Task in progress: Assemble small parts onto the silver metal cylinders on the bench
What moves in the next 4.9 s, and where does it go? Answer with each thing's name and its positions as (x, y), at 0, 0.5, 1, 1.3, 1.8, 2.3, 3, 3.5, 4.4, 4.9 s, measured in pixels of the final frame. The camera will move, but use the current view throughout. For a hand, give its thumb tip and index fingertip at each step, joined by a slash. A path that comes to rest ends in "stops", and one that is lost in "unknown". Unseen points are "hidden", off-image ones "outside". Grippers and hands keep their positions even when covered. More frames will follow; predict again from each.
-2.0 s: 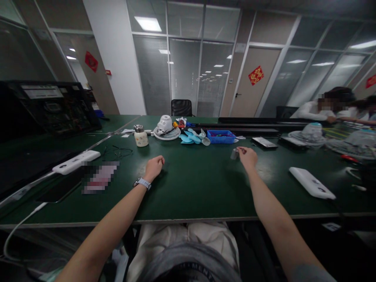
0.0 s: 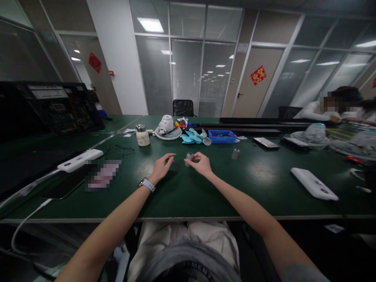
silver metal cylinder: (189, 159) (181, 165) (186, 165) (186, 163) (192, 160) (194, 163) (191, 162) (190, 163) (229, 153) (237, 153)
silver metal cylinder: (236, 154) (236, 154) (236, 154) (236, 154) (236, 154) (236, 154) (236, 154) (236, 154) (238, 153) (248, 154)
left hand: (173, 158)/(175, 156) (179, 160)/(178, 160) (174, 165)/(172, 164) (171, 160)/(171, 164) (164, 158)/(164, 166) stops
right hand: (188, 159)/(193, 159) (175, 170)/(181, 167) (182, 169)/(187, 164) (181, 167)/(185, 162) (194, 155)/(188, 157) (196, 155)/(190, 157) (194, 156)/(187, 160) (185, 165)/(186, 159) (225, 154)/(228, 150) (232, 153)/(237, 151)

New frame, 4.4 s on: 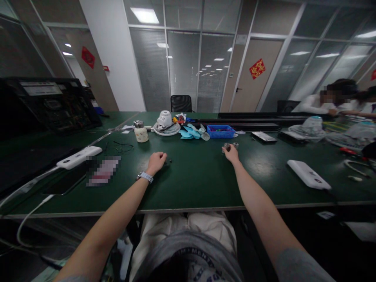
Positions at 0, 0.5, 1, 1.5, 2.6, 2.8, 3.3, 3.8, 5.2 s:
silver metal cylinder: (236, 146) (245, 147) (245, 147) (245, 147) (245, 147) (247, 147) (251, 146) (178, 158) (184, 158)
small black bolt: (169, 162) (169, 162) (169, 162) (185, 154) (244, 142) hidden hidden hidden hidden
left hand: (166, 154)/(165, 162) (166, 154)/(165, 162) (164, 152)/(165, 158) (165, 151)/(165, 156) (166, 152)/(166, 157) (166, 152)/(166, 157) (166, 151)/(166, 157) (175, 154)/(177, 152) (170, 159)/(170, 155)
right hand: (223, 148)/(226, 145) (230, 148)/(235, 146) (185, 154)/(187, 151) (180, 153)/(181, 153) (241, 142)/(244, 140) (244, 145)/(257, 142) (247, 146)/(251, 146) (173, 164)/(177, 158) (180, 164)/(185, 159)

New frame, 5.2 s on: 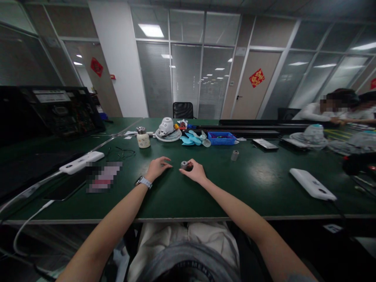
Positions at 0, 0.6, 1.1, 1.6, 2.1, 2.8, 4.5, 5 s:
silver metal cylinder: (184, 165) (191, 160) (194, 160) (195, 162) (194, 161) (194, 164) (236, 154) (234, 156)
left hand: (171, 165)/(171, 161) (167, 158)/(169, 155) (168, 158)/(170, 156) (168, 159)/(170, 157) (168, 159)/(170, 157) (169, 160)/(171, 158) (168, 160)/(170, 158) (160, 160)/(164, 162)
right hand: (180, 170)/(186, 166) (195, 156)/(190, 157) (196, 156)/(189, 158) (197, 157)/(187, 160) (195, 155)/(190, 161) (191, 156)/(189, 162) (231, 151)/(240, 149) (168, 169)/(171, 165)

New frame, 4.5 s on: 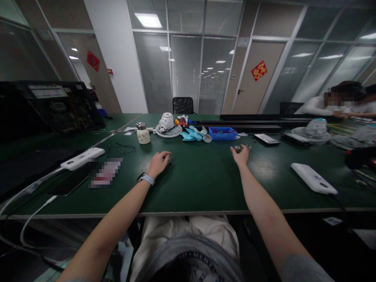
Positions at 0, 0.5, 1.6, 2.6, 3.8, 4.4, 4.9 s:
silver metal cylinder: (247, 148) (247, 148) hidden (248, 150) (181, 163) (181, 163) (186, 161)
left hand: (169, 156)/(170, 154) (160, 155)/(164, 158) (163, 156)/(167, 159) (163, 157)/(167, 160) (178, 159)/(179, 158) (171, 157)/(170, 157) (170, 156)/(170, 157)
right hand: (232, 146)/(241, 144) (169, 165)/(172, 161) (239, 145)/(239, 145) (243, 149)/(248, 150) (175, 167)/(182, 165) (178, 167)/(183, 164) (184, 164)/(187, 162)

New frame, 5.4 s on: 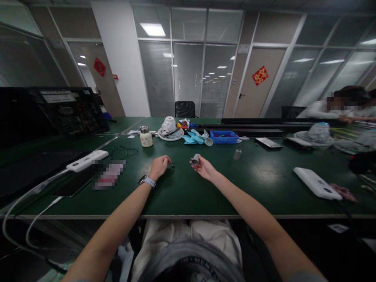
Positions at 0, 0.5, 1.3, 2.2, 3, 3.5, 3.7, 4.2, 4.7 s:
silver metal cylinder: (196, 160) (197, 163) (197, 163) (195, 163) (196, 162) (230, 154) (233, 154) (238, 154) (238, 154)
silver metal cylinder: (237, 154) (237, 154) (237, 154) (237, 154) (237, 154) (239, 153) (242, 152) (245, 153) (249, 154)
right hand: (199, 156)/(192, 159) (198, 155)/(193, 160) (198, 155)/(193, 160) (197, 158)/(191, 162) (192, 163)/(192, 158) (225, 156)/(227, 151) (228, 155)/(232, 151) (233, 150)/(246, 144) (171, 168)/(173, 166)

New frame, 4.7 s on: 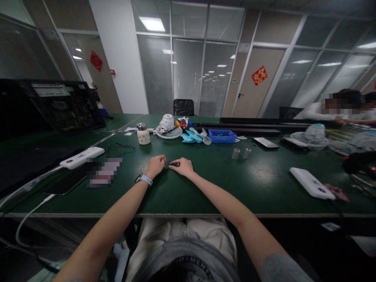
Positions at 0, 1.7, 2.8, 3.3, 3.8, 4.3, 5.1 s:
silver metal cylinder: (247, 154) (247, 153) (183, 163) (182, 165) (187, 162) (198, 158) (199, 158)
left hand: (163, 160)/(166, 164) (164, 161)/(167, 165) (180, 161)/(182, 159) (178, 159)/(179, 159) (173, 163)/(173, 164) (167, 156)/(165, 160) (164, 158)/(165, 158)
right hand: (168, 167)/(171, 164) (242, 153)/(250, 151) (178, 168)/(184, 166) (178, 169)/(183, 166) (183, 168)/(188, 163) (200, 153)/(194, 155) (200, 154)/(193, 157)

